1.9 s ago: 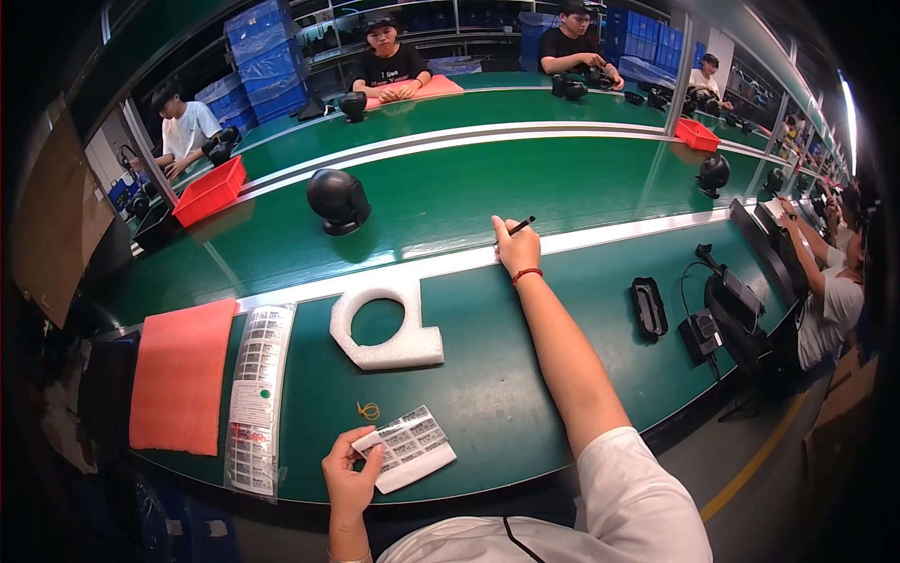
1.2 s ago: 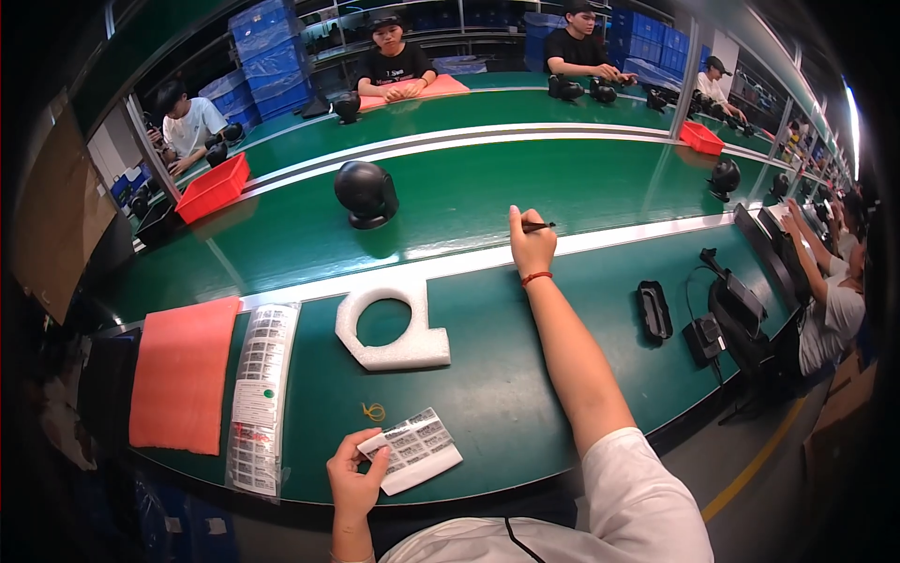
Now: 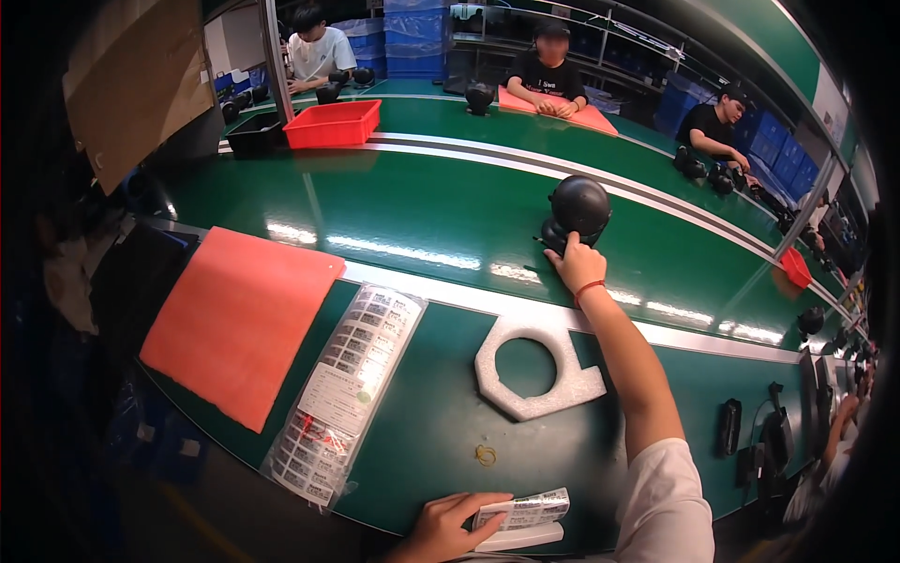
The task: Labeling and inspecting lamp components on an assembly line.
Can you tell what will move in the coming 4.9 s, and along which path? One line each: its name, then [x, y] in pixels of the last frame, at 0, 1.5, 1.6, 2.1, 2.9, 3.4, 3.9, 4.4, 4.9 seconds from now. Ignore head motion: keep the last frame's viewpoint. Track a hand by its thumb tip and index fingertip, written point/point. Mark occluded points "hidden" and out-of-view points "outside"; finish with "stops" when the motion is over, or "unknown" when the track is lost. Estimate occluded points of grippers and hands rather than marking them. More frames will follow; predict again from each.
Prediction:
black round lamp: [577, 214] [547, 351] stops
small label sheet: [522, 519] [504, 514] [499, 518] [508, 523] [501, 513] [503, 504] [508, 492] [510, 503] [514, 506]
black tweezers: [543, 242] [538, 527] [534, 522] [552, 517] [573, 514] [567, 514] [571, 516] [586, 476] [569, 451]
small sticker label: hidden hidden hidden hidden hidden hidden [507, 495] [543, 435] [538, 408]
left hand: [505, 518]/[503, 498] [480, 493]/[479, 478] [479, 496]/[479, 484] [498, 501]/[497, 493] [489, 486]/[488, 472] [491, 490]/[488, 473] [497, 490]/[477, 457] [500, 496]/[483, 465] [502, 498]/[488, 470]
right hand: [551, 252]/[574, 243] [528, 507]/[531, 487] [528, 502]/[528, 489] [543, 498]/[547, 495] [541, 517]/[537, 504] [536, 518]/[536, 507] [545, 514]/[542, 509] [575, 474]/[571, 464] [563, 443]/[558, 436]

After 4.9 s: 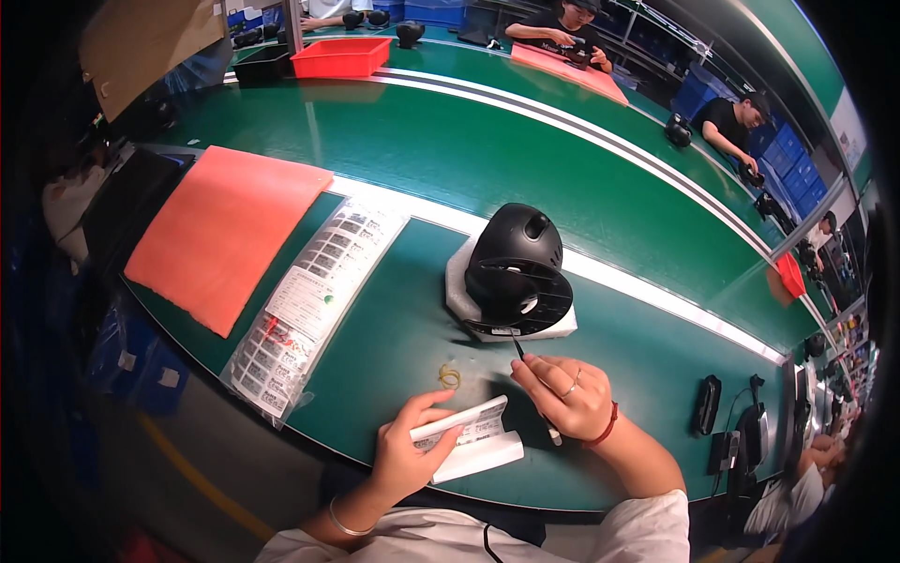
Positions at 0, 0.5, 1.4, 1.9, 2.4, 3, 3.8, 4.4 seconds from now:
black round lamp: [517, 269] [517, 269] [517, 269] [517, 269] [565, 208] [621, 191] [674, 213] [674, 213]
black tweezers: [534, 384] [529, 382] [545, 387] [620, 279] [590, 239] [571, 216] [605, 283] [603, 279]
left hand: [459, 429]/[447, 394] [458, 431]/[447, 398] [458, 430]/[448, 402] [463, 431]/[453, 405] [438, 424]/[433, 398] [438, 437]/[430, 407] [460, 436]/[451, 409] [461, 434]/[456, 409]
right hand: [528, 375]/[523, 364] [524, 374]/[519, 359] [517, 360]/[522, 352] [604, 290]/[602, 270] [532, 252]/[548, 229] [581, 229]/[591, 228] [602, 282]/[605, 284] [606, 280]/[606, 282]

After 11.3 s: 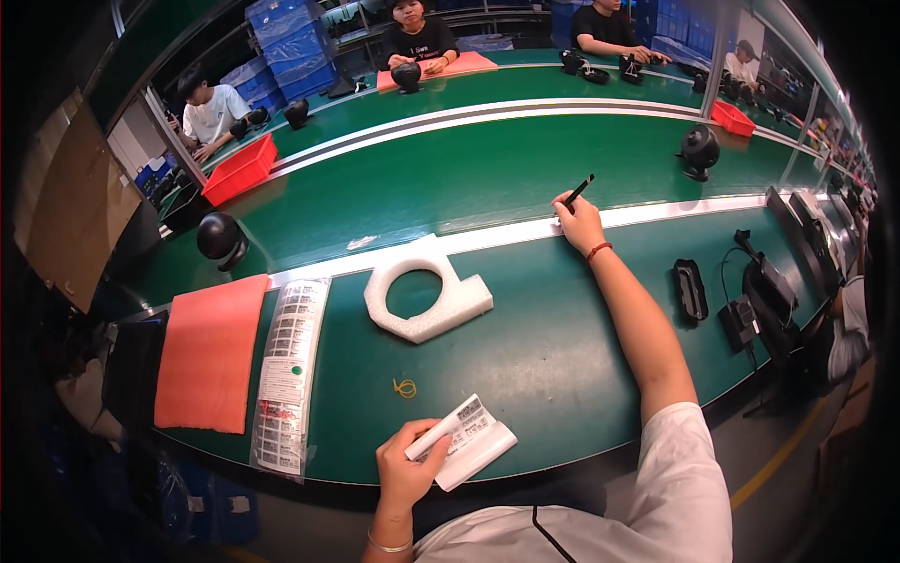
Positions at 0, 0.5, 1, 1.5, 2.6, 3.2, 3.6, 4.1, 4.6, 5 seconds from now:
small label sheet: hidden hidden [468, 441] [468, 441] [463, 441] [467, 442] [467, 439] [429, 410] [414, 400] [414, 400]
black tweezers: [575, 194] [577, 194] [577, 193] [576, 193] [569, 195] [572, 196] [573, 194] [571, 192] [579, 208] [619, 244]
right hand: [557, 203]/[557, 205] [558, 201]/[558, 203] [558, 203]/[558, 205] [558, 203]/[559, 205] [552, 204]/[553, 206] [555, 205]/[554, 204] [556, 205]/[557, 204] [551, 201]/[553, 203] [555, 215]/[561, 217] [586, 239]/[586, 242]

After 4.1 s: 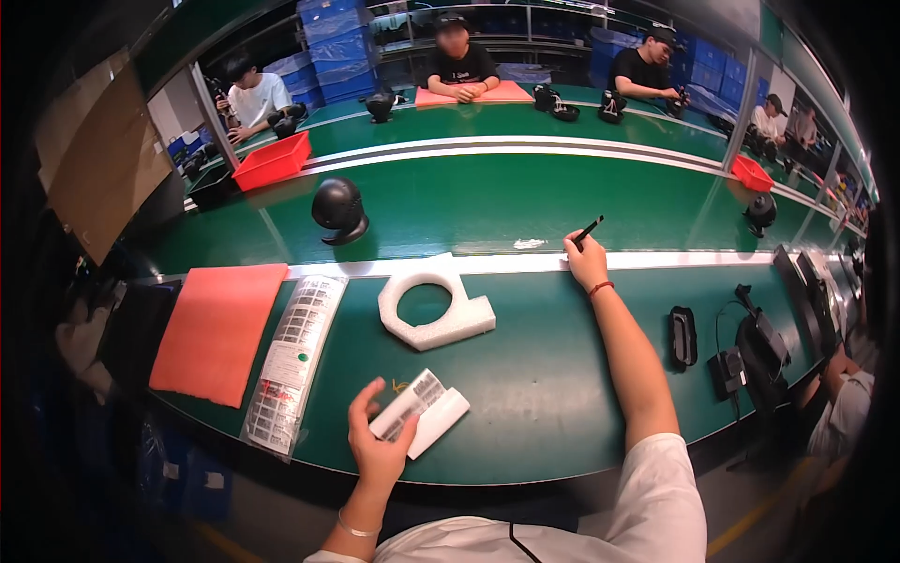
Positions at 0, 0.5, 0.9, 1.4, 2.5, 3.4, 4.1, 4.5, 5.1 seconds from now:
black round lamp: [339, 210] [339, 210] [339, 210] [339, 210] [339, 210] [339, 210] [467, 196] [429, 211] [409, 295]
black tweezers: [585, 232] [590, 248] [623, 287] [589, 324] [560, 326] [465, 240] hidden hidden hidden
left hand: [412, 419]/[372, 384] [361, 429]/[347, 416] [270, 505]/[275, 502] [295, 433]/[305, 432] [302, 368]/[321, 367] [262, 461]/[265, 460] [407, 447]/[386, 423] [438, 437]/[392, 403] [393, 421]/[381, 397]
right hand: [566, 239]/[567, 241] [567, 252]/[573, 255] [592, 279]/[592, 281] [559, 316]/[560, 320] [547, 316]/[555, 310] [470, 233]/[458, 226] [494, 229]/[503, 220] [482, 206]/[493, 187] [435, 311]/[433, 273]

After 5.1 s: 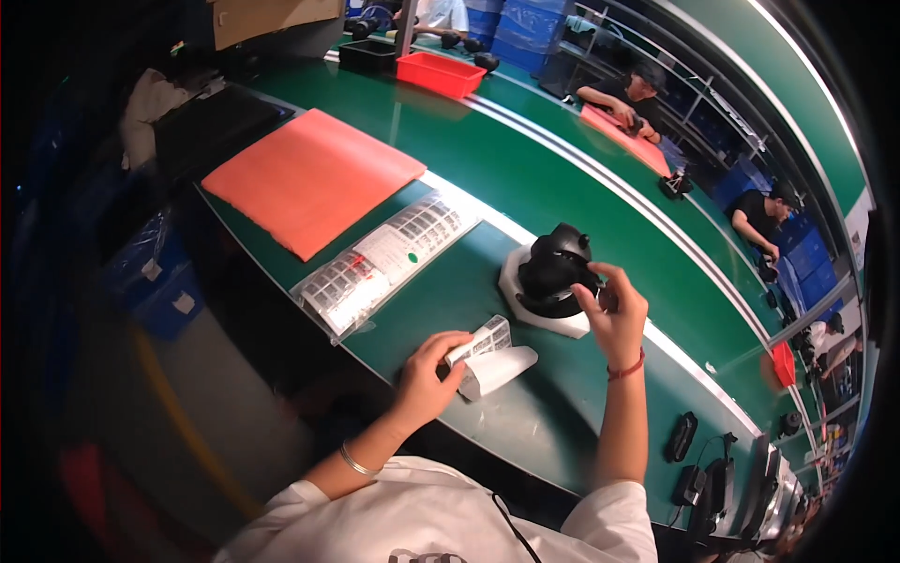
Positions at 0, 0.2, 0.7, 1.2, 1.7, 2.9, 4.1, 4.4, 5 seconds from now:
small label sheet: [488, 358] [461, 362] [472, 385] [463, 381] [458, 384] [481, 404] [481, 404] [479, 403] [464, 402]
black tweezers: hidden [527, 367] [525, 372] [622, 354] [573, 383] [556, 353] [573, 339] [578, 334] [595, 318]
small sticker label: hidden hidden hidden hidden [488, 355] [538, 309] [534, 311] [534, 311] hidden
left hand: [460, 362]/[467, 336] [443, 347]/[439, 320] [460, 368]/[457, 358] [454, 362]/[451, 350] [451, 369]/[447, 356] [462, 391]/[459, 384] [462, 391]/[458, 386] [460, 391]/[457, 386] [445, 387]/[443, 380]
right hand: [568, 296]/[588, 268] [509, 362]/[515, 327] [503, 367]/[511, 360] [565, 345]/[568, 344] [534, 383]/[534, 356] [553, 345]/[549, 329] [552, 328]/[554, 320] [554, 323]/[553, 314] [581, 308]/[578, 293]

